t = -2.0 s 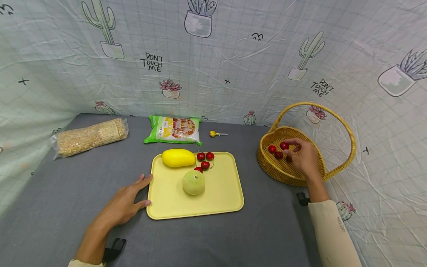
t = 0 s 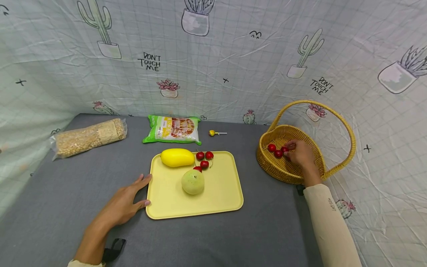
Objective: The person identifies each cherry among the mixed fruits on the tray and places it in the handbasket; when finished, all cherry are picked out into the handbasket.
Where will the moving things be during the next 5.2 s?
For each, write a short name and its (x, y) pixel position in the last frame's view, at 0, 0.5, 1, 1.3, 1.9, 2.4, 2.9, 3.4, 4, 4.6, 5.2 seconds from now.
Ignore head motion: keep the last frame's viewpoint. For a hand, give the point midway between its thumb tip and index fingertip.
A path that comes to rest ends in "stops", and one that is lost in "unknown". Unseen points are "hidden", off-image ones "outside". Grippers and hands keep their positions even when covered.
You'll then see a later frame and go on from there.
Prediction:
red cherry: (209, 155) (209, 155) (209, 155) (209, 155) (209, 155) (209, 155) (209, 155) (209, 155) (210, 155) (213, 152) (225, 145)
right hand: (284, 150) (287, 147) (279, 144) (269, 146) (246, 151) (228, 153) (215, 153) (208, 154) (206, 155) (209, 153) (222, 146)

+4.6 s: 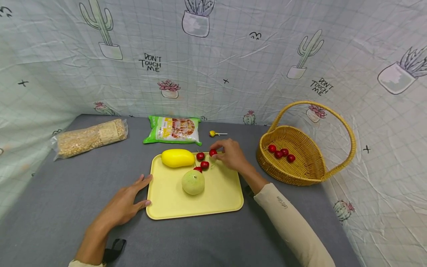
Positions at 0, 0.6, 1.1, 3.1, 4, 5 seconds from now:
red cherry: (213, 152) (225, 146) (240, 142) (288, 154) (284, 160) (284, 160)
right hand: (209, 153) (222, 146) (237, 143) (286, 153) (283, 160) (267, 151)

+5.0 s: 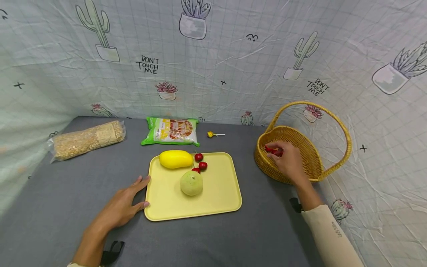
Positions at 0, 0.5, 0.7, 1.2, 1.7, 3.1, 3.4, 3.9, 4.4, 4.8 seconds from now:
red cherry: (203, 166) (203, 166) (203, 166) (203, 166) (203, 166) (213, 166) (219, 165) (230, 160) (243, 155) (251, 151)
right hand: (265, 151) (243, 154) (234, 157) (217, 163) (204, 166) (210, 169) (216, 167) (228, 163) (240, 157) (250, 153)

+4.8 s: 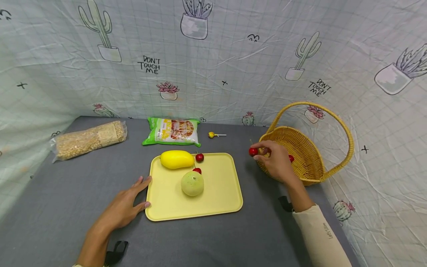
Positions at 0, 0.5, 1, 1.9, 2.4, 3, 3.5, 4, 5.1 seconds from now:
red cherry: (253, 151) (264, 147) (273, 148) (277, 158) (276, 159) stops
right hand: (251, 154) (263, 148) (272, 149) (276, 159) (275, 160) (274, 152) (258, 151) (235, 159) (201, 171)

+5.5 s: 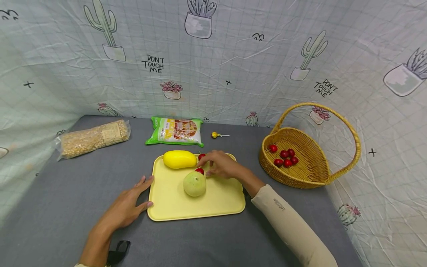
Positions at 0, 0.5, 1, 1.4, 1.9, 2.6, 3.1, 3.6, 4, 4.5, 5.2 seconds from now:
red cherry: (200, 171) (204, 173) (206, 175) (212, 173) (224, 165) (248, 156) (265, 154) (285, 150) (297, 152) (303, 157) (302, 160)
right hand: (200, 173) (202, 175) (202, 178) (209, 176) (221, 167) (245, 159) (264, 156) (283, 152) (296, 153) (302, 157) (302, 162)

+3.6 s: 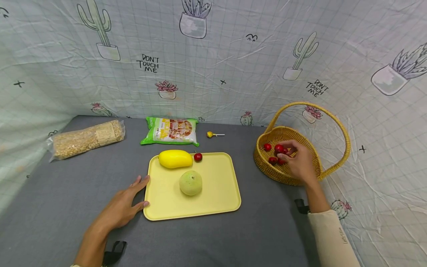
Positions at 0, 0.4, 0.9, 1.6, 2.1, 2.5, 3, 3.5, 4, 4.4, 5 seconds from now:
red cherry: (279, 148) (290, 150) (296, 155) (295, 158) (292, 159) stops
right hand: (277, 150) (290, 152) (296, 155) (296, 160) (292, 161) (292, 158) (283, 145) (264, 146) (244, 149) (226, 152) (209, 158)

